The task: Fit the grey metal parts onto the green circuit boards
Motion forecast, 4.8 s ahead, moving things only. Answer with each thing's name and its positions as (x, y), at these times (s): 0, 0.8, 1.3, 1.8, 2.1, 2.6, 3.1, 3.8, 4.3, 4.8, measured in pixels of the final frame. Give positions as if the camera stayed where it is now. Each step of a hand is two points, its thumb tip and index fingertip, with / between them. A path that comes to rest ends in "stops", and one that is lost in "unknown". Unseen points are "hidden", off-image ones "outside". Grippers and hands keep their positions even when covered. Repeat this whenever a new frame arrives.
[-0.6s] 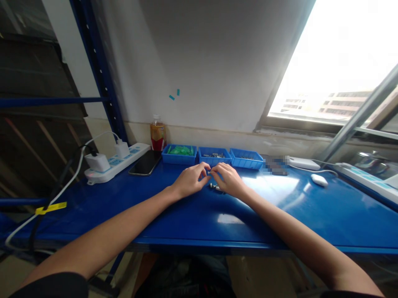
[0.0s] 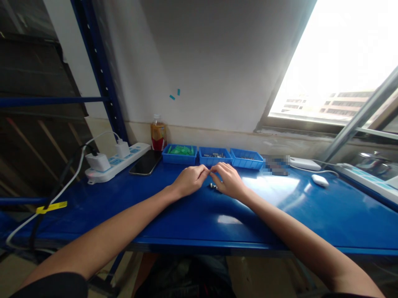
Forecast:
small grey metal part: (209, 171) (209, 171) (243, 158) hidden hidden hidden hidden hidden hidden hidden
small grey metal part: hidden hidden (211, 186) (207, 172) (208, 172) (210, 173) (209, 171) (209, 171) (243, 153) hidden
left hand: (208, 172)/(209, 176) (209, 170)/(210, 178) (208, 187)/(211, 186) (208, 171)/(208, 176) (208, 171)/(207, 178) (210, 176)/(210, 178) (209, 173)/(208, 178) (209, 172)/(208, 179) (218, 192)/(224, 188) (209, 184)/(212, 182)
right hand: (211, 174)/(210, 175) (213, 172)/(211, 172) (246, 157)/(249, 156) (212, 178)/(209, 174) (211, 177)/(210, 176) (212, 174)/(213, 178) (212, 174)/(210, 174) (211, 175)/(209, 175) (244, 152)/(245, 154) (222, 167)/(215, 163)

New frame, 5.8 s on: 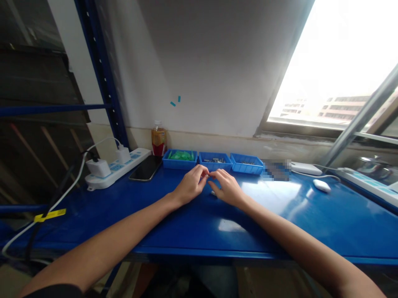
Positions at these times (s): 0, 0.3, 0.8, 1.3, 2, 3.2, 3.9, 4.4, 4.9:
small grey metal part: (209, 175) (210, 175) (209, 175) (211, 175) (209, 175) (248, 158) hidden hidden hidden
small grey metal part: (213, 193) (213, 193) (213, 193) (213, 193) (213, 193) (215, 194) (207, 180) (210, 179) (210, 176)
left hand: (207, 177)/(208, 176) (209, 177)/(209, 176) (209, 176)/(210, 176) (212, 183)/(212, 175) (208, 176)/(209, 182) (214, 198)/(215, 193) (206, 176)/(205, 182) (211, 182)/(210, 180) (210, 179)/(210, 177)
right hand: (210, 182)/(208, 177) (212, 180)/(210, 179) (211, 181)/(210, 177) (214, 176)/(212, 180) (212, 179)/(211, 179) (249, 158)/(250, 160) (209, 185)/(208, 180) (213, 179)/(212, 182) (213, 179)/(211, 179)

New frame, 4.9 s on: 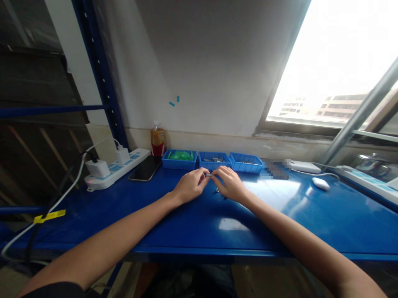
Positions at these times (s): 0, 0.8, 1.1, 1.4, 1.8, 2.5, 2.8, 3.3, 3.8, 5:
small grey metal part: (210, 175) (209, 176) (210, 175) (217, 164) hidden hidden hidden hidden hidden hidden
small grey metal part: hidden hidden hidden (217, 189) (214, 190) (210, 176) stops
left hand: (210, 178)/(210, 176) (210, 180)/(210, 174) (207, 174)/(208, 179) (213, 185)/(214, 174) (214, 194)/(214, 192) (213, 178)/(212, 181) (213, 179)/(211, 183) (208, 173)/(210, 181) (208, 177)/(209, 179) (209, 176)/(207, 184)
right hand: (212, 178)/(211, 178) (213, 177)/(214, 180) (212, 180)/(211, 174) (220, 166)/(220, 168) (226, 164)/(227, 159) (212, 182)/(209, 179) stops

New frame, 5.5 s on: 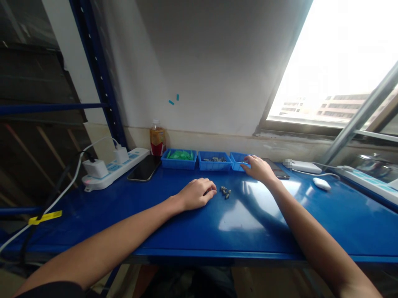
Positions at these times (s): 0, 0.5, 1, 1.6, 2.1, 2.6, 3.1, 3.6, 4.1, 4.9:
small grey metal part: (223, 189) (220, 187) (217, 185) (211, 179) (209, 174) (211, 177) (210, 174) (231, 156) hidden hidden
small grey metal part: hidden hidden hidden hidden hidden hidden hidden (225, 186) (223, 185) (216, 182)
left hand: (215, 193)/(215, 193) (214, 193)/(214, 194) (213, 191)/(213, 192) (212, 186)/(212, 178) (209, 177)/(209, 177) (210, 178)/(210, 186) (209, 176)/(210, 177) (213, 181)/(213, 185) (213, 189)/(213, 191) (213, 190)/(213, 189)
right hand: (242, 162)/(243, 160) (225, 191)/(223, 187) (222, 187)/(219, 185) (218, 184)/(215, 178) (216, 181)/(212, 176) (213, 181)/(211, 181) (211, 181)/(211, 175) (232, 160)/(230, 160) (226, 189)/(230, 190) (221, 186)/(216, 184)

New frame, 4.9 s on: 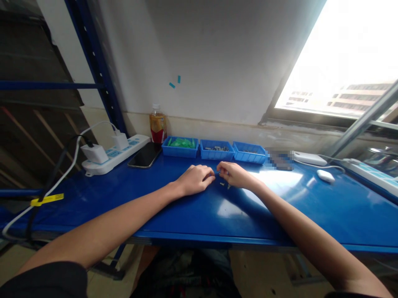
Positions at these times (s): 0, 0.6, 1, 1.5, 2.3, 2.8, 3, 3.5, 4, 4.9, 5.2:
small grey metal part: (218, 171) (212, 168) (213, 167) (212, 165) hidden hidden hidden hidden hidden hidden hidden
small grey metal part: hidden hidden hidden hidden (221, 172) (211, 166) (210, 170) (210, 166) stops
left hand: (214, 179)/(214, 178) (212, 171)/(210, 173) (213, 169)/(213, 171) (211, 166)/(211, 171) (214, 180)/(213, 180) (214, 179)/(213, 177) (214, 175)/(212, 174) (214, 171)/(212, 166) (211, 167)/(210, 168) stops
right hand: (223, 175)/(217, 174) (214, 172)/(214, 168) (215, 169)/(215, 172) (214, 171)/(212, 166) (224, 175)/(221, 174) (217, 171)/(211, 169) (212, 172)/(212, 171) (212, 168)/(215, 166) (216, 169)/(213, 164) (216, 169)/(213, 165) (213, 170)/(209, 167)

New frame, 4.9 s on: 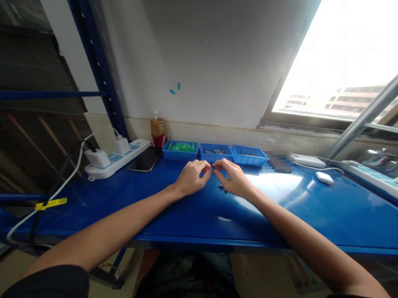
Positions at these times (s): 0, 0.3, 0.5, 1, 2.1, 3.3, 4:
left hand: (212, 170)/(211, 172) (211, 169)/(210, 172) (211, 168)/(210, 172) (213, 169)/(212, 173) (210, 166)/(211, 171) (216, 192)/(219, 186) (216, 191)/(215, 186)
right hand: (215, 172)/(212, 168) (213, 173)/(208, 170) (215, 170)/(209, 169) (215, 170)/(211, 169) (214, 171)/(212, 165) (225, 182)/(220, 184) (219, 182)/(217, 185)

